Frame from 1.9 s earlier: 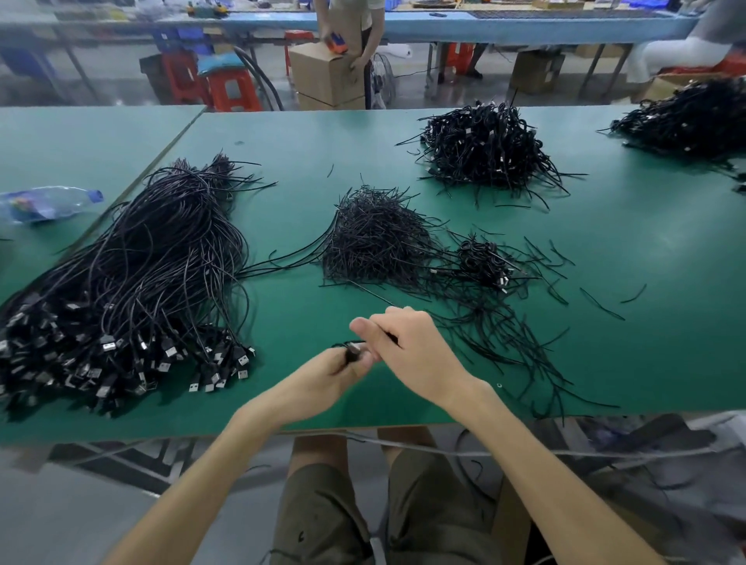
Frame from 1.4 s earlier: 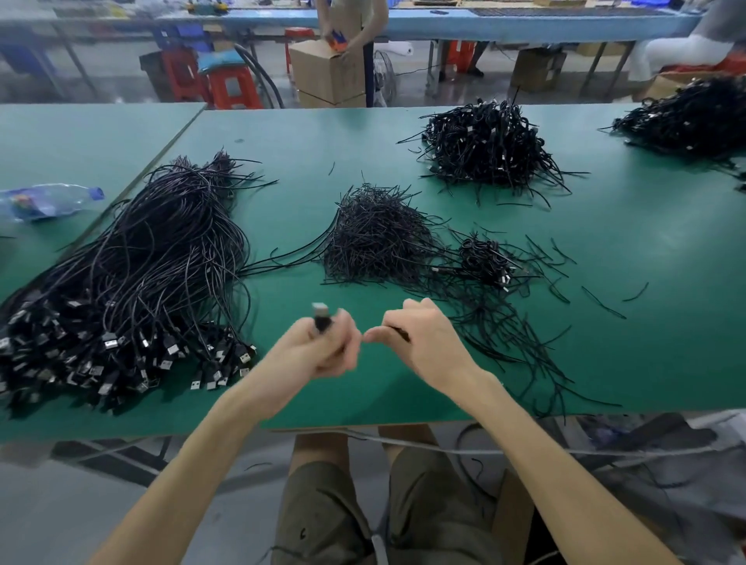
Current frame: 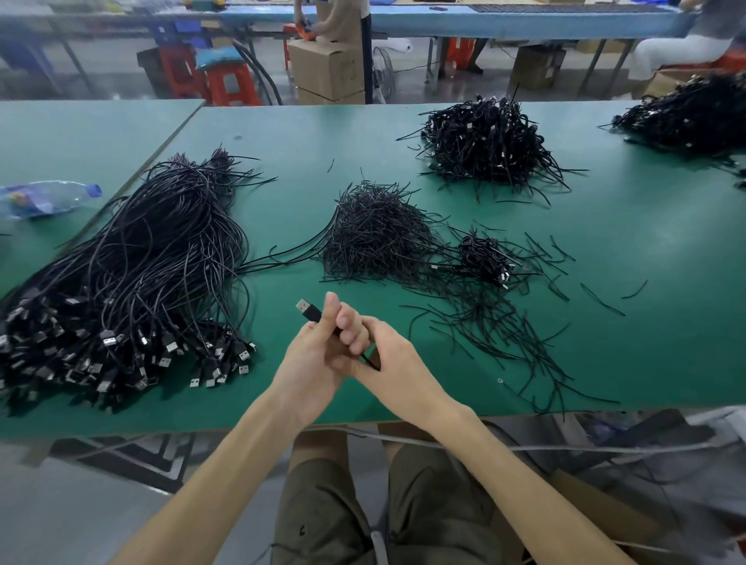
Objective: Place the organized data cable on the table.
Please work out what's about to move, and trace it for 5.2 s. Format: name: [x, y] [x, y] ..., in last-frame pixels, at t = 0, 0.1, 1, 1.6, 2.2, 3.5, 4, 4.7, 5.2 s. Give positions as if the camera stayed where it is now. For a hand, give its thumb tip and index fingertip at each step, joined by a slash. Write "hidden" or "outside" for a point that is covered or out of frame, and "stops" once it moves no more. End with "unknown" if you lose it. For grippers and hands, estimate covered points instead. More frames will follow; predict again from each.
black USB data cable: [344, 339] [351, 342] [367, 339] [368, 332] [371, 331] [372, 329] [379, 330] [357, 328] [368, 345]
left hand: [338, 294]/[344, 330] [346, 302]/[355, 335] [381, 338]/[397, 348] [373, 323]/[387, 323] [373, 322]/[388, 324] [382, 331]/[399, 331] [377, 329]/[383, 337] [363, 333]/[363, 329] [361, 337]/[343, 345]
right hand: [338, 360]/[343, 322] [349, 357]/[346, 334] [369, 358]/[359, 331] [366, 338]/[361, 324] [365, 334]/[364, 317] [371, 342]/[376, 322] [368, 343]/[373, 325] [363, 338]/[368, 344] [355, 348]/[365, 343]

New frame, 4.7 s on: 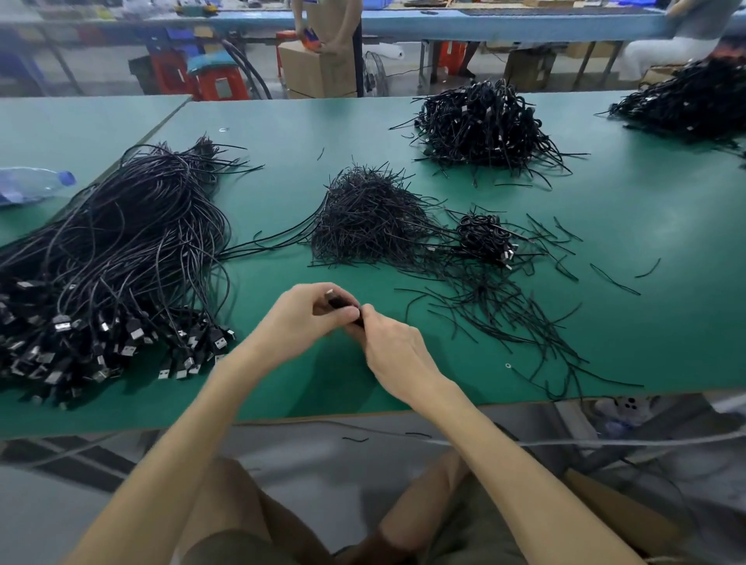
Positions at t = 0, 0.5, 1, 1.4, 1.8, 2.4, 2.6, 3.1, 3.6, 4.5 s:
black USB data cable: [350, 310] [363, 328] [348, 329] [331, 352] [306, 280] [341, 291] [365, 296] [368, 299] [378, 312] [370, 305]
black twist tie: hidden hidden hidden hidden hidden [392, 292] [380, 310] [362, 310] [361, 324] [364, 318]
left hand: [357, 315]/[357, 310] [355, 320]/[335, 329] [334, 310]/[317, 337] [347, 335]/[338, 372] [308, 289]/[315, 309] [337, 296]/[340, 323] [359, 301]/[352, 328] [358, 298]/[357, 329] [371, 306]/[361, 332] [362, 295]/[353, 329]
right hand: [357, 321]/[363, 328] [348, 332]/[360, 328] [340, 339]/[359, 328] [360, 335]/[356, 331] [396, 297]/[410, 280] [405, 294]/[402, 306] [383, 304]/[383, 317] [369, 310]/[375, 320] [357, 327]/[359, 306] [367, 319]/[366, 325]

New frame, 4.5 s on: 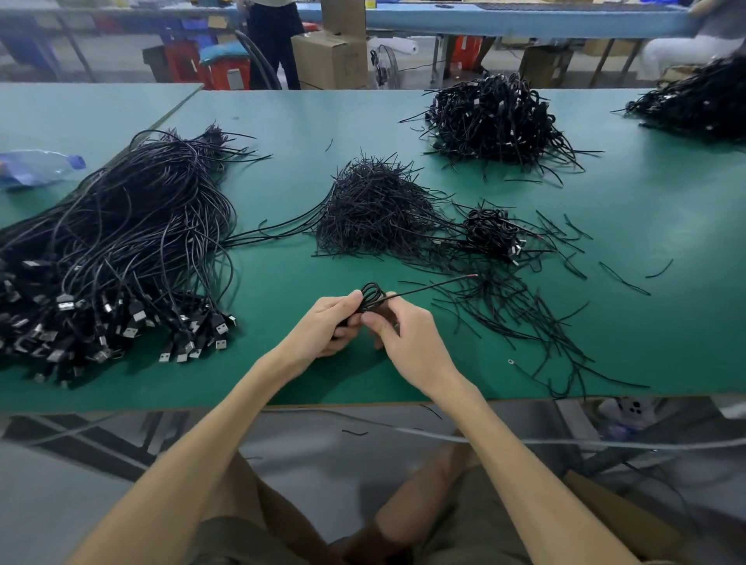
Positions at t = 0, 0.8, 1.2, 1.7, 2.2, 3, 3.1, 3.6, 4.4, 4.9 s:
black USB data cable: [369, 299] [362, 316] [367, 323] [396, 288] [373, 296] [366, 308] [367, 300] [351, 326] [351, 326] [502, 213]
left hand: [361, 289]/[351, 323] [366, 300]/[363, 290] [366, 320]/[371, 294] [379, 274]/[370, 310] [357, 282]/[356, 305] [354, 317]/[380, 279] [364, 310]/[380, 273] [362, 295]/[340, 336] [350, 309]/[347, 318] [225, 329]/[236, 318]
right hand: [366, 313]/[364, 320] [366, 314]/[371, 321] [374, 324]/[375, 319] [390, 295]/[390, 307] [379, 302]/[387, 317] [372, 316]/[367, 321] [372, 317]/[372, 327] [369, 316]/[378, 329] [400, 319]/[378, 295] [502, 219]/[504, 220]

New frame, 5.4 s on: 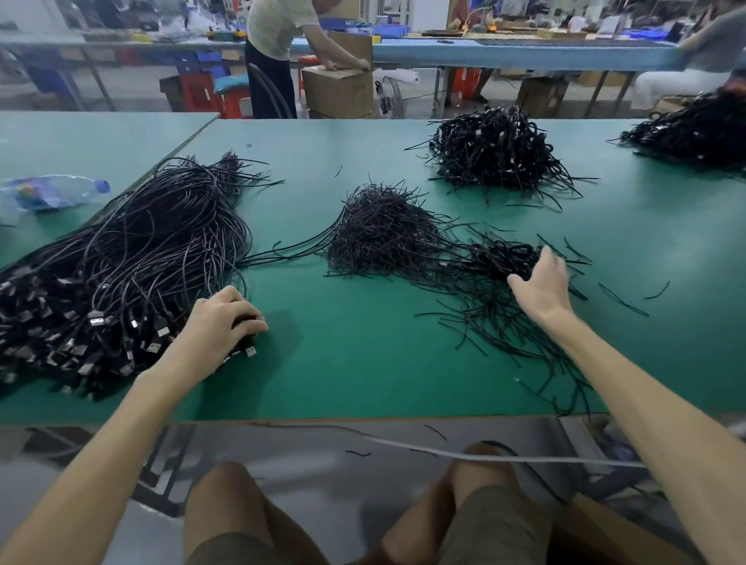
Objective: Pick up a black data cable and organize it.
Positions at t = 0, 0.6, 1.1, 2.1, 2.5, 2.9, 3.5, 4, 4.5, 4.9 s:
black USB data cable: [242, 323] [378, 311] [345, 282] [336, 320] [365, 330] [328, 315] [354, 311] [351, 322] [360, 329] [360, 332]
left hand: [263, 327]/[262, 325] [414, 296]/[416, 299] [357, 272]/[376, 292] [313, 275]/[353, 279] [376, 344]/[387, 362] [289, 256]/[302, 282] [336, 289]/[379, 284] [338, 299]/[353, 324] [359, 321]/[372, 340] [360, 317]/[377, 340]
right hand: [513, 278]/[546, 249] [366, 331]/[357, 329] [372, 330]/[366, 348] [357, 333]/[373, 367] [377, 297]/[416, 333] [378, 322]/[410, 355] [366, 313]/[372, 353] [354, 347]/[344, 315] [363, 348]/[356, 322] [362, 348]/[360, 337]

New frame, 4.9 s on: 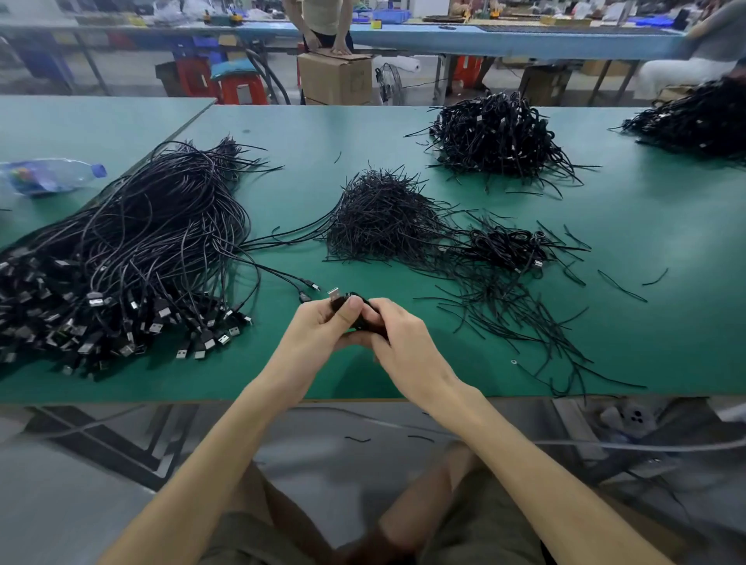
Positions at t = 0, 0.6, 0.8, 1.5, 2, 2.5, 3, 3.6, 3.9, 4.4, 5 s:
black USB data cable: [359, 313] [360, 317] [362, 324] [370, 336] [377, 330] [373, 334] [324, 281] [340, 281] [360, 289] [375, 299] [368, 307]
black twist tie: hidden hidden hidden hidden hidden hidden hidden [435, 298] [365, 305] [364, 300] [358, 319]
left hand: [359, 298]/[376, 321] [358, 314]/[355, 323] [359, 324]/[362, 338] [364, 330]/[353, 334] [374, 350]/[363, 339] [370, 338]/[350, 352] [318, 284]/[318, 315] [334, 287]/[341, 318] [353, 297]/[349, 326] [360, 298]/[367, 327] [350, 298]/[379, 314]
right hand: [362, 330]/[359, 319] [358, 342]/[368, 325] [369, 345]/[369, 327] [383, 340]/[372, 337] [385, 329]/[377, 334] [398, 339]/[377, 340] [440, 306]/[457, 293] [443, 299]/[448, 306] [367, 303]/[376, 309] [368, 307]/[375, 311] [352, 325]/[350, 301]

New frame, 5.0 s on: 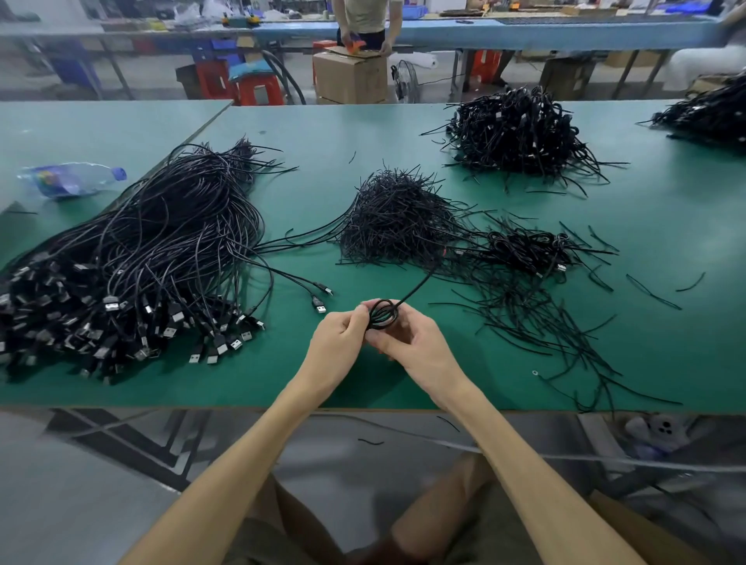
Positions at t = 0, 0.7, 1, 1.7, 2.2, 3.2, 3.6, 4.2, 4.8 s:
black USB data cable: [381, 313] [377, 314] [374, 313] [376, 320] [377, 318] [405, 298] [397, 311] [394, 309] [390, 315]
black twist tie: [371, 326] [368, 331] [366, 328] [369, 333] [382, 319] [406, 310] [402, 312] hidden hidden
left hand: [363, 304]/[392, 321] [361, 302]/[348, 342] [359, 301]/[346, 343] [362, 305]/[344, 341] [366, 313]/[368, 309] [398, 302]/[387, 306] [381, 296]/[392, 301] [389, 315]/[381, 315] [410, 306]/[392, 287]
right hand: [365, 332]/[363, 308] [373, 332]/[377, 334] [374, 329]/[375, 333] [373, 337]/[377, 356] [389, 320]/[385, 339] [407, 313]/[402, 337] [407, 314]/[403, 338] [400, 323]/[390, 339] [405, 325]/[398, 346]

